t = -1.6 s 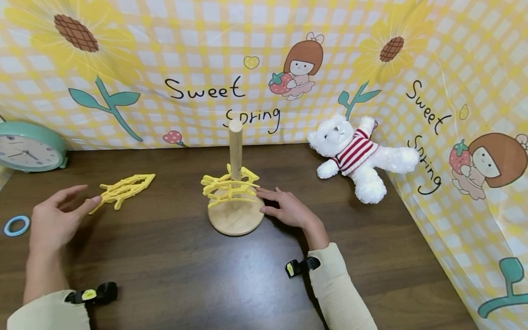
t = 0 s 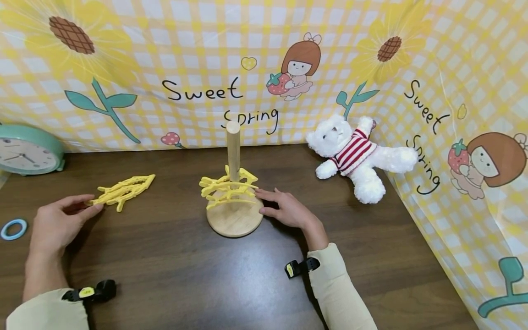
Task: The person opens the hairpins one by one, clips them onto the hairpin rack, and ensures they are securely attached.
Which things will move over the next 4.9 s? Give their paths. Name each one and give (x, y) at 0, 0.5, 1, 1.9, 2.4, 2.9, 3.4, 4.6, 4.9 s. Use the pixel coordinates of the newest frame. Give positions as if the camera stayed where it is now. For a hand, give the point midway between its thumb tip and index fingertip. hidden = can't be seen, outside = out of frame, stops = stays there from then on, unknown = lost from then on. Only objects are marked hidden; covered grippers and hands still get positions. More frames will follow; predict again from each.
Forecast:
yellow hair clip: (118, 192) (122, 183) (135, 178) (150, 171) (166, 166) (179, 163) (191, 161) (225, 167) (228, 169)
left hand: (92, 199) (96, 190) (106, 184) (125, 177) (138, 174) (151, 175) (166, 176) (202, 177) (207, 177)

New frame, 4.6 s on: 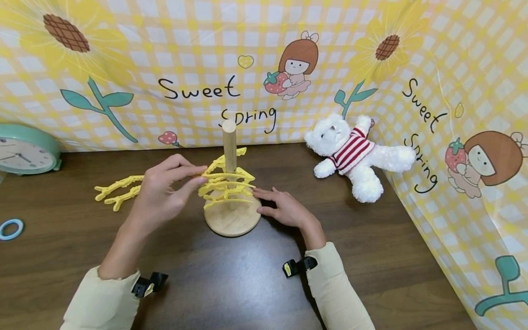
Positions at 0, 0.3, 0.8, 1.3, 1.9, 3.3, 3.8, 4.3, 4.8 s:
left hand: (199, 176) (204, 176) (204, 178) (204, 178) (203, 179) (125, 178) (112, 179) (106, 185) (112, 193)

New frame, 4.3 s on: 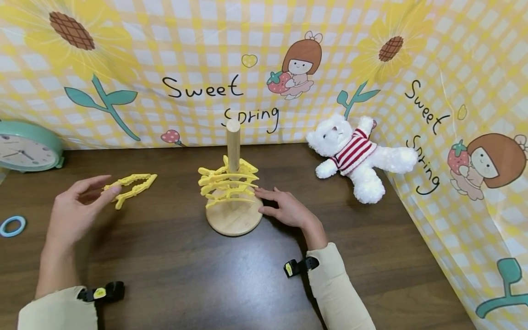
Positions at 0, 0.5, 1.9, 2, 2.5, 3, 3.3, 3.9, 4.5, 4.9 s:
yellow hair clip: (134, 191) (134, 191) (137, 192) (137, 190) (140, 184) (147, 177) (152, 172) (166, 158) (173, 149) (195, 158)
left hand: (109, 183) (114, 191) (116, 198) (116, 197) (117, 192) (121, 186) (126, 180) (133, 165) (132, 155) (155, 159)

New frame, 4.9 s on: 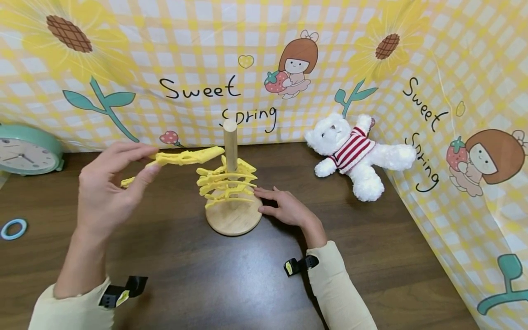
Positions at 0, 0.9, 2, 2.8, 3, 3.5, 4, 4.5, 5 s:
yellow hair clip: (189, 157) (227, 167) (226, 161) stops
left hand: (152, 159) (192, 165) (198, 163) (194, 161) (192, 162) (174, 160) (149, 162) (123, 160) (106, 162)

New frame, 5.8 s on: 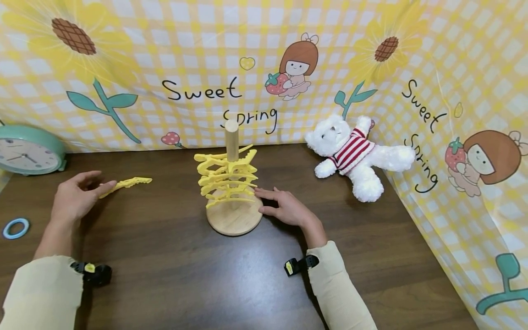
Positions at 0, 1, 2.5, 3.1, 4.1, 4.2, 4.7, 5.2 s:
yellow hair clip: (125, 183) (125, 180) (147, 153) (160, 146) (177, 142) (182, 144) (203, 146) (219, 146)
left hand: (101, 175) (104, 183) (122, 163) (129, 159) (151, 155) (155, 158) (180, 160) (194, 157)

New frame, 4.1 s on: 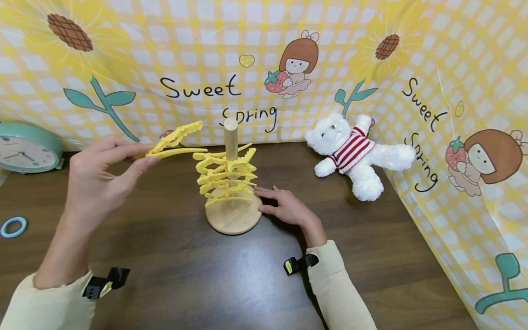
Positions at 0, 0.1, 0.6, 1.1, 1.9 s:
yellow hair clip: (174, 142) (178, 143) (203, 145) (219, 145) (229, 147)
left hand: (149, 154) (153, 157) (178, 159) (192, 156) (201, 156)

